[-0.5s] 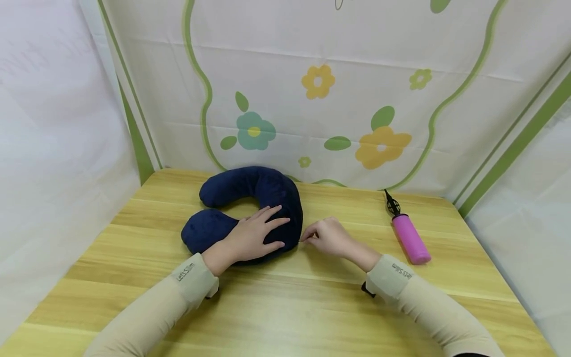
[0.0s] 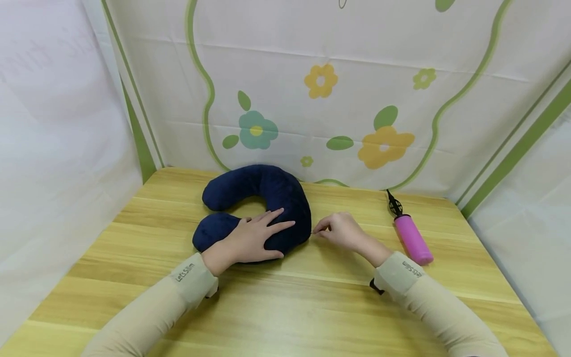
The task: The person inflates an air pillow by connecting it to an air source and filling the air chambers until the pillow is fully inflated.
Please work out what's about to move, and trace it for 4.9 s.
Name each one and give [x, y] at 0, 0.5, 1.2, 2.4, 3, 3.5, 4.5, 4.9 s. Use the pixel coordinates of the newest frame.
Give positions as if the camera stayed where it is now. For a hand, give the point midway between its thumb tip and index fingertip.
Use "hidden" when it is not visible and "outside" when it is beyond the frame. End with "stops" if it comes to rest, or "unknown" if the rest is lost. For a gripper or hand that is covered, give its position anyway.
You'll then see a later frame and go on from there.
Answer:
navy U-shaped neck pillow: [266, 201] [266, 202] [271, 202] [277, 202] [282, 202] stops
left hand: [289, 241] [289, 239] [286, 242] [289, 240] [301, 240] [311, 236] [248, 193] [250, 198]
right hand: [317, 235] [310, 248] [323, 237] [321, 239] [324, 237] [325, 222] [318, 216] [321, 213]

